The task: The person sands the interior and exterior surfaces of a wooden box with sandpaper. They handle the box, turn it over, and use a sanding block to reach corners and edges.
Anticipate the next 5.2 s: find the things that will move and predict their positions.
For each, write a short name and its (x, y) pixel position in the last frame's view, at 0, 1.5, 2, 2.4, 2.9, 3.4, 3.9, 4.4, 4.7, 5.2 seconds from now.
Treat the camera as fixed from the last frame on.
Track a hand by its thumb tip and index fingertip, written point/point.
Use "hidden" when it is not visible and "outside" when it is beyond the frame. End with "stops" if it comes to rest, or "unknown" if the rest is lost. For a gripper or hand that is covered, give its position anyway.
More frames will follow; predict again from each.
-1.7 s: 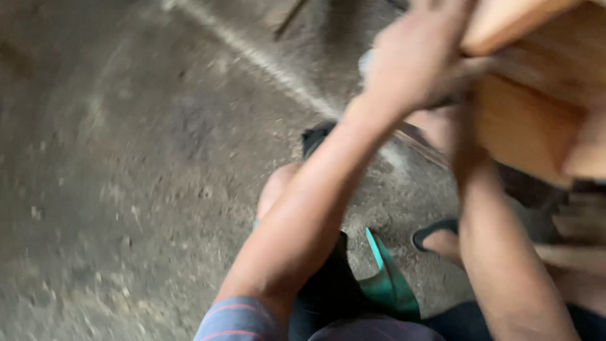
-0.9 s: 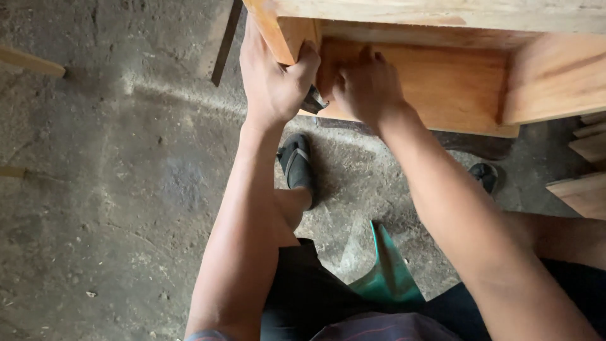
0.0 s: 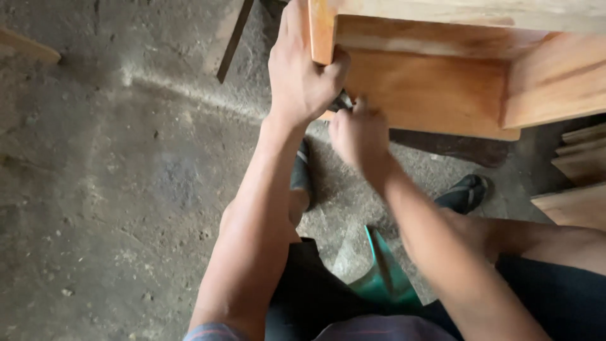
wooden drawer box: (440, 47) (455, 34) (443, 34) (443, 34) (443, 34) (438, 25) (445, 34) (444, 17) (449, 29) (455, 28)
red and white folded sandpaper: hidden (470, 121) (419, 155) (427, 115) (288, 69) hidden hidden hidden hidden hidden
olive and dark grey sandpaper: (341, 101) (334, 118) (393, 201) (410, 160) (461, 100) (445, 116) (355, 87) (355, 63) (413, 74) (459, 127)
left hand: (338, 51)/(318, 3) (350, 76)/(308, 44) (429, 174)/(419, 146) (409, 114)/(405, 125) (306, 66)/(285, 50) (325, 67)/(319, 65) (326, 55)/(295, 3) (332, 62)/(317, 29) (338, 68)/(321, 42) (332, 72)/(317, 52)
right hand: (332, 117)/(337, 104) (464, 122)/(472, 116) (437, 146)/(427, 139) (393, 172)/(396, 159) (454, 108)/(457, 87) (445, 122)/(442, 96) (356, 108)/(353, 81) (344, 97)/(349, 67) (356, 87)/(371, 57) (451, 128)/(457, 121)

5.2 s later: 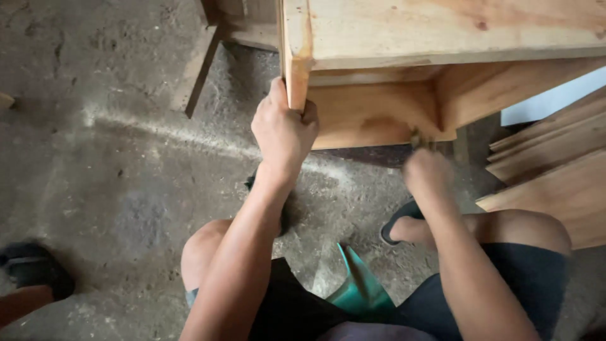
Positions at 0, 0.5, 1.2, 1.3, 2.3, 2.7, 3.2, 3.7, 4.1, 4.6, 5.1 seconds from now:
wooden drawer box: (402, 62) (398, 67) (390, 71) (381, 69) (396, 65) (401, 55) (404, 56) (391, 62) (383, 70) (379, 73) (379, 78)
olive and dark grey sandpaper: (421, 141) (428, 150) (438, 137) (455, 137) (456, 137) (366, 131) (379, 81) (351, 113) (328, 140) (335, 136) hidden
left hand: (303, 103)/(288, 87) (308, 100)/(296, 83) (301, 95)/(293, 74) (299, 95)/(292, 78) (312, 93)/(301, 81) (313, 92)/(293, 83) (317, 98)/(292, 84) (316, 103)/(288, 86) (316, 100)/(287, 85) (313, 103)/(279, 69) (315, 99)/(282, 73)
right hand: (415, 143)/(419, 136) (426, 148)/(427, 145) (430, 144)/(447, 134) (441, 148)/(449, 144) (446, 144)/(455, 127) (364, 140)/(370, 121) (338, 99)/(341, 82) (307, 110)/(310, 97) (308, 169)/(302, 160) (320, 160)/(312, 155) (317, 155)/(313, 146)

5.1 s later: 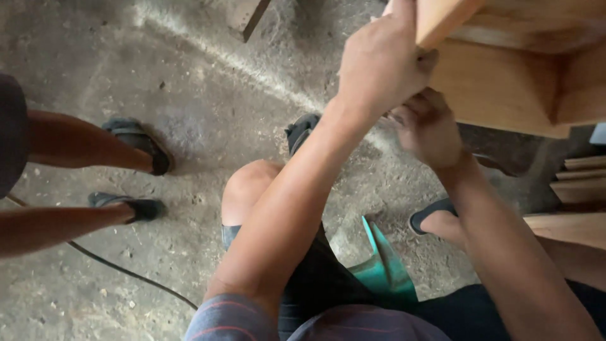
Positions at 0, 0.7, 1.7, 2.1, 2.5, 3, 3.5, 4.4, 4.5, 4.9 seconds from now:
wooden drawer box: (516, 43) (500, 40) (490, 55) (493, 51) (497, 51) (493, 54) (514, 52) (542, 34) (540, 34) (537, 36)
left hand: (430, 48)/(407, 4) (431, 56)/(408, 14) (427, 54)/(408, 33) (426, 51)/(405, 19) (424, 55)/(403, 23) (419, 46)/(401, 30) (417, 50)/(396, 17) (421, 35)/(407, 10) stops
right hand: (393, 119)/(393, 107) (380, 113)/(388, 102) (373, 115)/(375, 108) (375, 112)/(378, 101) (375, 110)/(375, 101) (371, 117)/(372, 108) (412, 68)/(415, 67) (393, 91)/(391, 88) (402, 90)/(399, 90) (395, 43)/(402, 44)

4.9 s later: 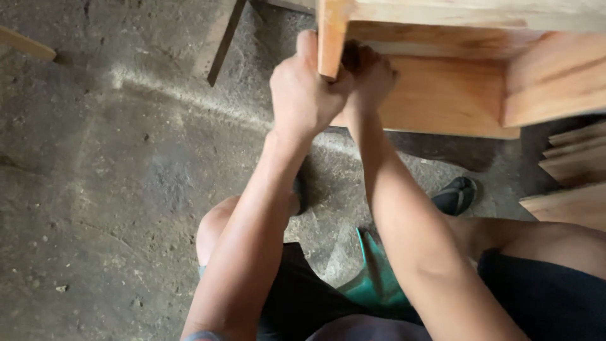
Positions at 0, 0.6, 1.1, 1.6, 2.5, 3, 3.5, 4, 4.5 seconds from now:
wooden drawer box: (445, 47) (452, 27) (448, 36) (434, 29) (462, 22) (495, 20) outside (485, 16) outside
olive and dark grey sandpaper: hidden hidden hidden hidden (430, 165) (418, 203) (445, 178) (562, 149) outside
left hand: (337, 65)/(320, 47) (344, 75)/(318, 52) (341, 79)/(317, 62) (338, 81)/(313, 61) (333, 86)/(311, 63) (481, 163)/(460, 123) outside/(562, 58) (352, 73)/(294, 41) (332, 29)/outside
right hand: (336, 66)/(344, 64) (339, 84)/(349, 73) (340, 75)/(346, 61) (407, 71)/(407, 54) (444, 167)/(443, 165) (428, 205)/(431, 192) (448, 182)/(442, 177) (561, 161)/(546, 164) (367, 20)/outside

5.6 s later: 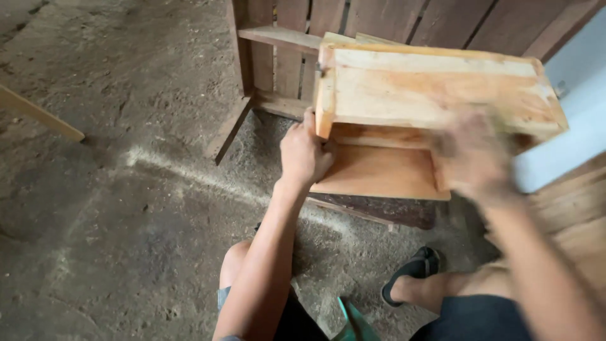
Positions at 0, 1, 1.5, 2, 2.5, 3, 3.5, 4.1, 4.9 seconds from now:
wooden drawer box: (412, 123) (404, 109) (422, 124) (405, 158) (404, 163) (408, 161) (409, 163) (410, 156) (409, 163)
red and white folded sandpaper: hidden hidden hidden hidden hidden hidden hidden (331, 150) (324, 124)
olive and dark grey sandpaper: (473, 116) (484, 181) (509, 174) (505, 128) (427, 78) (373, 92) (344, 95) (354, 179) (354, 179)
left hand: (325, 140)/(316, 109) (320, 133)/(315, 126) (331, 142)/(323, 140) (337, 162)/(325, 168) (336, 161)/(316, 156) (337, 164)/(323, 160) (338, 164)/(324, 162) (320, 132)/(318, 107) (352, 175)/(314, 150)
right hand: (423, 139)/(426, 119) (452, 178)/(463, 165) (508, 172)/(522, 165) (476, 141)/(494, 142) (408, 98)/(422, 91) (366, 99)/(373, 84) (346, 112)/(343, 102) (352, 157)/(354, 127) (319, 124)/(320, 113)

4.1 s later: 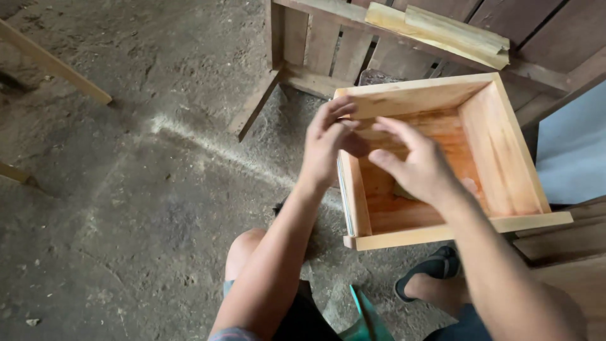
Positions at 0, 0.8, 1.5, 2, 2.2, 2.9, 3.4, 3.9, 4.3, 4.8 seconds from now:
wooden drawer box: (440, 161) (433, 168) (431, 165) (428, 164) (428, 164) (424, 162) (430, 162) (424, 164) (429, 167) (433, 174)
red and white folded sandpaper: (354, 144) (348, 115) (369, 129) (374, 122) (357, 135) (346, 112) (350, 95) (357, 99) (363, 101) (371, 103)
left hand: (345, 124)/(345, 97) (370, 173)/(333, 141) (369, 167)/(337, 139) (346, 124)/(335, 126) (349, 129)/(354, 134) (369, 168)/(337, 145) (366, 171)/(338, 144) (366, 178)/(337, 146) (374, 183)/(337, 147) (361, 177)/(336, 150)
right hand: (376, 154)/(383, 122) (343, 115)/(345, 103) (370, 131)/(365, 128) (376, 118)/(373, 107) (367, 139)/(350, 122) (339, 115)/(338, 104) (343, 105)/(346, 95) (348, 115)/(342, 102) (406, 102)/(404, 95) (399, 106)/(393, 100)

